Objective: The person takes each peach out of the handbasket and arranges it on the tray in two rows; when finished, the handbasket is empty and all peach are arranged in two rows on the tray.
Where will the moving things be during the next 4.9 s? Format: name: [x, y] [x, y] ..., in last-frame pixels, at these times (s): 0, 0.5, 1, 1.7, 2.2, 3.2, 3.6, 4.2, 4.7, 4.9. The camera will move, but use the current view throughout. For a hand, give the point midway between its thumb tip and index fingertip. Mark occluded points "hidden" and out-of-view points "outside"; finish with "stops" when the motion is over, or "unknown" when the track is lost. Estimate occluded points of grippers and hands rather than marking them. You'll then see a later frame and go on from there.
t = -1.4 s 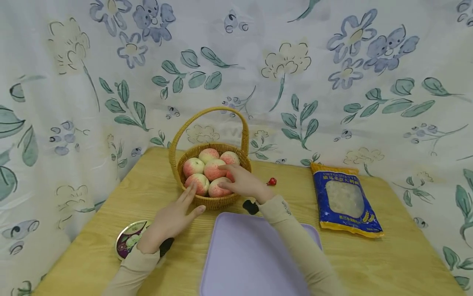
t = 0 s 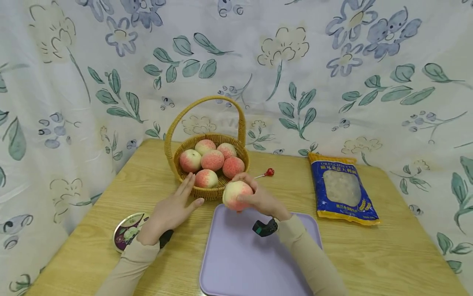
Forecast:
pink and cream peach: [237, 196] [223, 213] [228, 210] [228, 209] [224, 213] stops
right hand: [228, 190] [211, 212] [218, 210] [221, 211] [221, 212] [223, 170] [207, 145] [195, 161] [202, 148] [206, 145]

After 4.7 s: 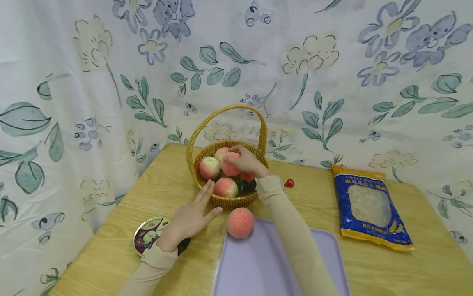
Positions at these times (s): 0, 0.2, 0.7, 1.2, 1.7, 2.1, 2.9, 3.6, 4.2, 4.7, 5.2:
pink and cream peach: [231, 164] [235, 162] [243, 164] [262, 179] [276, 207] [270, 218] [269, 226] stops
right hand: [222, 154] [226, 152] [235, 151] [254, 164] [263, 192] [257, 206] [255, 213] [263, 205] [257, 167] [236, 148] [218, 162]

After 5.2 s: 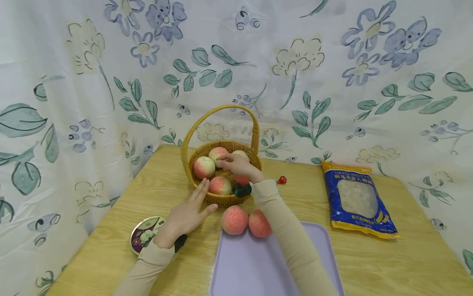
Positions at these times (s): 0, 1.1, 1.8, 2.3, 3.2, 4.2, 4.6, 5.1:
pink and cream peach: [220, 187] [221, 184] [228, 177] [245, 174] [279, 187] [297, 220] [291, 221] [290, 227]
right hand: [212, 161] [208, 179] [216, 167] [232, 161] [265, 175] [282, 211] [276, 213] [273, 220]

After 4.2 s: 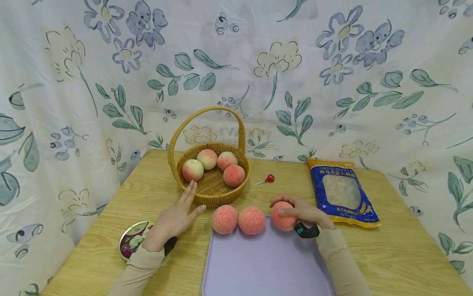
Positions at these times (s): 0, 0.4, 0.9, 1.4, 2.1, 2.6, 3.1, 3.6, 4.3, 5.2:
pink and cream peach: [284, 215] [277, 217] [277, 223] [277, 224] stops
right hand: [269, 208] [264, 210] [261, 217] [264, 211] [270, 192] [252, 167] [228, 150] [220, 146] [215, 151] [218, 156]

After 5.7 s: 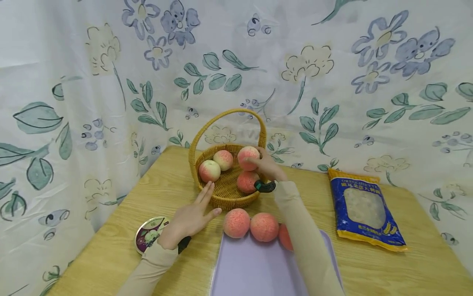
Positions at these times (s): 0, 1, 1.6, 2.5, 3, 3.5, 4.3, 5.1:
pink and cream peach: [248, 158] [304, 193] [326, 227] [323, 236] stops
right hand: [244, 152] [299, 183] [318, 215] [316, 223] [314, 223] [317, 221] [261, 168] [216, 158]

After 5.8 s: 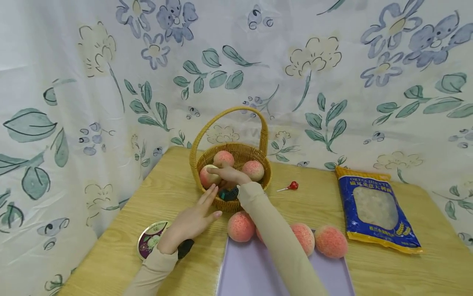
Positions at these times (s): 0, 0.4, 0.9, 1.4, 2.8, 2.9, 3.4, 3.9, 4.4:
pink and cream peach: [210, 176] [211, 180] [215, 180] [230, 167] [292, 209] [290, 212] [290, 218] [296, 221] [289, 229]
right hand: [207, 166] [204, 171] [205, 168] [223, 152] [284, 189] [281, 195] [283, 201] [287, 200] [279, 210]

